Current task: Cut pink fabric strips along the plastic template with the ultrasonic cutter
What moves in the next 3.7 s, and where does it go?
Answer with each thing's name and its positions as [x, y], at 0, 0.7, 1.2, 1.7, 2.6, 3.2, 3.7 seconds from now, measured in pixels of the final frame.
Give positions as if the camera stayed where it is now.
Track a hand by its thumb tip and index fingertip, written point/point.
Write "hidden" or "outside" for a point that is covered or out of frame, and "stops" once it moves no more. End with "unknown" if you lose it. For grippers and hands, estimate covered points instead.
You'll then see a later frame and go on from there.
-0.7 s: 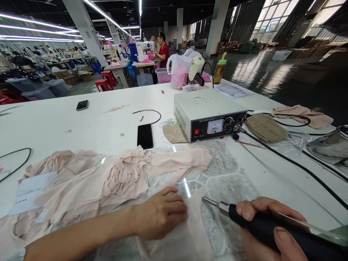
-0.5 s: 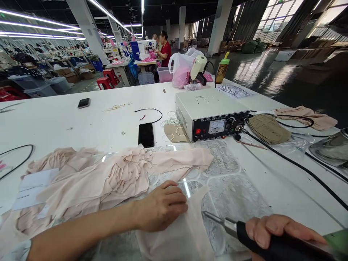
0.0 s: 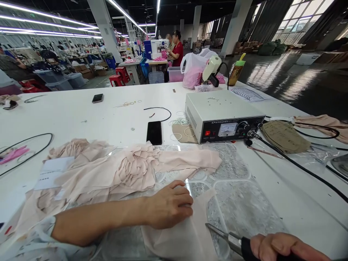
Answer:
black handheld ultrasonic cutter: [306, 256] [336, 256] [326, 244] [327, 241] [284, 224] [275, 223] [267, 222]
sheer pale pink fabric piece: [179, 236] [191, 225] [190, 224] [194, 224] [175, 224] [175, 229] [175, 230]
left hand: [188, 208]/[188, 214] [203, 209]/[206, 210] [205, 215]/[210, 210] [204, 214]/[207, 213] [201, 219]/[198, 217] [198, 218]/[197, 219] [198, 217]/[196, 219]

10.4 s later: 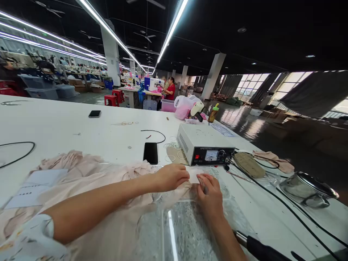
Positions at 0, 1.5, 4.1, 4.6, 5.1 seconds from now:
black handheld ultrasonic cutter: [269, 252] [269, 252] hidden hidden [274, 233]
sheer pale pink fabric piece: [166, 196] [192, 237] [176, 245] [175, 245] [173, 248]
left hand: [186, 181]/[185, 184] [184, 248]/[191, 246] [208, 235]/[212, 236] stops
right hand: [199, 184]/[198, 176] [230, 239]/[220, 225] unknown

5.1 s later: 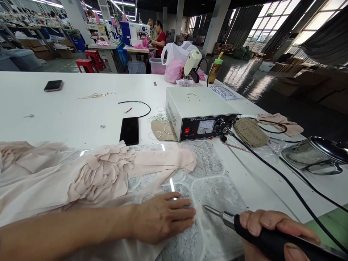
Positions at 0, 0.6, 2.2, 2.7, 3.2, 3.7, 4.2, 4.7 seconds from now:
black handheld ultrasonic cutter: [276, 241] [272, 238] hidden [291, 252] outside [318, 258] outside outside
sheer pale pink fabric piece: [144, 248] [143, 250] [141, 252] [140, 248] [150, 235] [151, 228] [150, 226] [149, 230]
left hand: [186, 229]/[192, 224] [184, 229]/[192, 224] [185, 229]/[193, 225] [184, 229]/[189, 218] [182, 225]/[184, 220] [181, 224]/[179, 218] [177, 225]/[177, 219] [175, 226]/[175, 220]
right hand: [286, 236]/[278, 229] [279, 234]/[271, 228] unknown

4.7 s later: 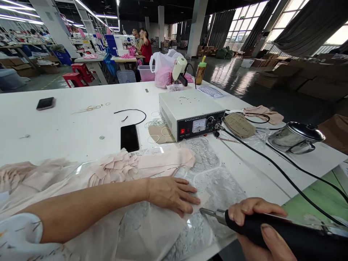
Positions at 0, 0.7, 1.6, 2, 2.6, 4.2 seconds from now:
black handheld ultrasonic cutter: [280, 233] [271, 230] [252, 238] [249, 236] [248, 237] hidden
sheer pale pink fabric piece: [160, 226] [158, 231] [154, 233] [154, 234] [154, 235] [185, 236]
left hand: [183, 218]/[183, 213] [182, 219]/[184, 214] [185, 219]/[185, 218] [183, 219]/[185, 220] [182, 220]/[184, 219] outside/[190, 235]
right hand: [266, 221]/[260, 215] [256, 217]/[255, 216] [249, 229]/[246, 225] [244, 226]/[241, 223] [242, 225]/[241, 224] unknown

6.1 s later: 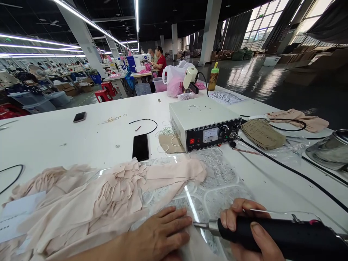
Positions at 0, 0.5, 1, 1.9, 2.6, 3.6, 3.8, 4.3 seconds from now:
black handheld ultrasonic cutter: [272, 235] [258, 233] [245, 229] [246, 229] [243, 231] [255, 232] [266, 239] [274, 237]
sheer pale pink fabric piece: [191, 246] [191, 245] [190, 249] [191, 253] [191, 252] [190, 256] [192, 257] [193, 259]
left hand: outside/[188, 241] outside/[186, 242] outside/[186, 243] outside/[186, 245] outside/[187, 244] outside/[193, 235] outside/[195, 232] outside/[197, 236]
right hand: [254, 219]/[247, 213] [255, 221]/[250, 214] [244, 219]/[242, 212] [247, 219]/[246, 212] [240, 219]/[241, 219] [245, 221]/[244, 218] [242, 219]/[242, 217] [242, 214]/[241, 212]

